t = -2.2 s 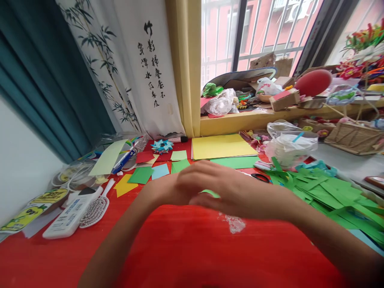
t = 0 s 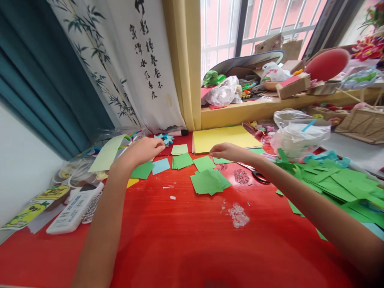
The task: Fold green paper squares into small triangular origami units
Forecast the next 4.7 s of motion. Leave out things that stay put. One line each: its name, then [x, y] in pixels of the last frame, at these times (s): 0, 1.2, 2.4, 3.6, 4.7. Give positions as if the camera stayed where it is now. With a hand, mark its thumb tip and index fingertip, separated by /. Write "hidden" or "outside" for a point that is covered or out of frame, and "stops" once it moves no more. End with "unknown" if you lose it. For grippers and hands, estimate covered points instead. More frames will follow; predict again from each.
stack of green paper squares: [205, 165] [203, 159] [232, 166] stops
left hand: [163, 151]/[162, 154] [157, 162]/[154, 160] [201, 169]/[199, 169] [215, 165]/[212, 165] [224, 173]/[221, 173]
right hand: [210, 155]/[211, 157] [206, 163]/[206, 159] [237, 172]/[240, 172] [239, 169]/[235, 169] [244, 167]/[235, 163]

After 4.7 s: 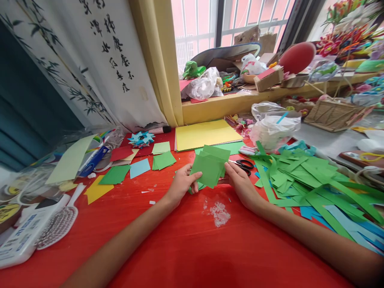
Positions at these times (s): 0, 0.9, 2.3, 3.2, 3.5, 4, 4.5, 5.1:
stack of green paper squares: [210, 166] [221, 160] [215, 167] [222, 158] [221, 157] [209, 172] [224, 156] [222, 159]
left hand: [204, 172]/[201, 172] [189, 180]/[193, 175] [200, 171]/[198, 172] [183, 178]/[183, 184] [188, 170]/[195, 164] [196, 174]/[198, 161] [189, 188]/[190, 182] [192, 166]/[193, 167]
right hand: [223, 164]/[215, 161] [227, 163]/[223, 159] [220, 169]/[218, 164] [229, 160]/[227, 155] [224, 165]/[223, 161] [214, 173]/[213, 166] [230, 159]/[233, 161] [224, 164]/[224, 161]

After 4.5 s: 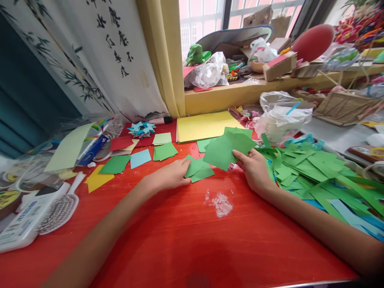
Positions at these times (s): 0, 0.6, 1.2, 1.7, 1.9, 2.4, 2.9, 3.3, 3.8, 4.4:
stack of green paper squares: [228, 148] [226, 151] [217, 161] [219, 160] [219, 161] [214, 169] [212, 174] [227, 155] [227, 155] [225, 158]
green paper square: hidden hidden hidden hidden hidden hidden hidden [201, 168] [180, 147] [166, 151]
left hand: [191, 180]/[192, 173] [195, 156]/[196, 157] [202, 167]/[202, 153] [201, 168]/[208, 158] [199, 165]/[205, 156] [199, 166]/[208, 153] [198, 163]/[204, 142] [203, 173]/[197, 161] [179, 154]/[177, 154] [163, 141]/[163, 136]
right hand: [235, 151]/[237, 153] [228, 155]/[228, 153] [224, 160]/[221, 156] [225, 160]/[222, 157] [224, 160]/[221, 155] [218, 166]/[215, 162] [216, 170]/[212, 163] [231, 154]/[229, 151] stops

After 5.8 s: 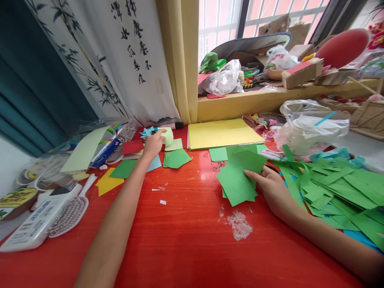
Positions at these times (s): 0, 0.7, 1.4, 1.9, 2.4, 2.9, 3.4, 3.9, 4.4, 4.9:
stack of green paper squares: [241, 174] [247, 167] [251, 165] [252, 155] [223, 173] [225, 175] [223, 185] [222, 181] [222, 178] [223, 184]
pale green paper square: [167, 136] [236, 168] [236, 172] [244, 180] [242, 210] [239, 215] [234, 210] [241, 201] [236, 211] [235, 215]
left hand: [164, 138]/[167, 131] [223, 165]/[228, 161] [227, 165]/[228, 154] [233, 172]/[231, 154] [215, 193]/[210, 185] [216, 197]/[216, 185] [215, 195]/[211, 177] [211, 191]/[217, 184] [211, 194]/[209, 173] [217, 205]/[222, 181]
right hand: [245, 170]/[242, 164] [253, 167]/[249, 161] [247, 170]/[244, 163] [251, 166]/[248, 163] [235, 187]/[232, 177] [230, 195]/[230, 173] [227, 195]/[229, 176] [242, 185]/[238, 175] [233, 194]/[232, 175] [230, 202]/[229, 175]

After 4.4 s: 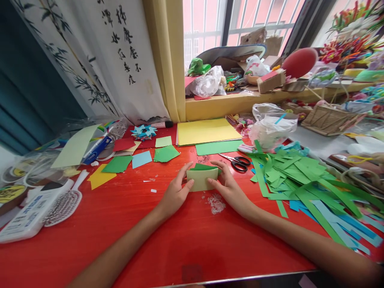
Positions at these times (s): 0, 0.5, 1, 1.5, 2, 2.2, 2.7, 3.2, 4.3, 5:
stack of green paper squares: [203, 166] [203, 171] [202, 172] [194, 174] [188, 175] [185, 176] [187, 178] [189, 177] [197, 186] [201, 181]
pale green paper square: [202, 179] [202, 182] [200, 183] [200, 182] [199, 176] [199, 177] [202, 173] [204, 171] stops
green paper square: hidden hidden hidden hidden hidden hidden hidden [182, 175] [183, 171] [175, 171]
green paper square: hidden hidden hidden hidden hidden hidden hidden hidden [184, 185] [177, 179]
left hand: [193, 180]/[193, 163] [198, 187]/[202, 168] [194, 187]/[194, 166] [197, 186]/[193, 167] [191, 176]/[194, 177] [192, 176]/[191, 180] [188, 174]/[187, 181] [185, 172]/[185, 180] [189, 173]/[188, 172] [173, 168]/[168, 169]
right hand: [211, 178]/[211, 163] [208, 184]/[208, 163] [209, 184]/[209, 163] [207, 182]/[204, 167] [207, 178]/[203, 171] [205, 179]/[202, 175] [210, 175]/[208, 177] [210, 174]/[206, 175] [212, 172]/[209, 172] [215, 172]/[216, 156]

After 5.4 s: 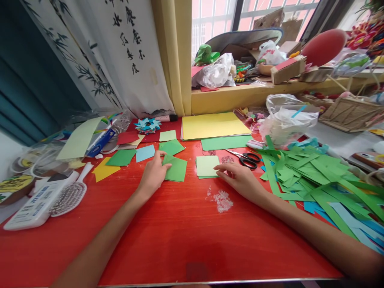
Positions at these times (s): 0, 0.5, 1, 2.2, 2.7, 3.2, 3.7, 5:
green paper square: [176, 168] [174, 165] [203, 171] [206, 190] [206, 191] [206, 190] [206, 190] [210, 199]
left hand: [171, 164]/[167, 156] [166, 159]/[168, 160] [190, 169]/[189, 170] [206, 181]/[204, 176] [206, 182]/[206, 176] [205, 182]/[206, 177] [206, 183]/[206, 177] [212, 188]/[202, 195]
right hand: [220, 172]/[215, 172] [220, 175]/[215, 177] [211, 178]/[206, 178] [209, 184]/[210, 193] [210, 182]/[209, 190] [209, 181]/[203, 186] [209, 181]/[203, 186] [211, 177]/[215, 185]

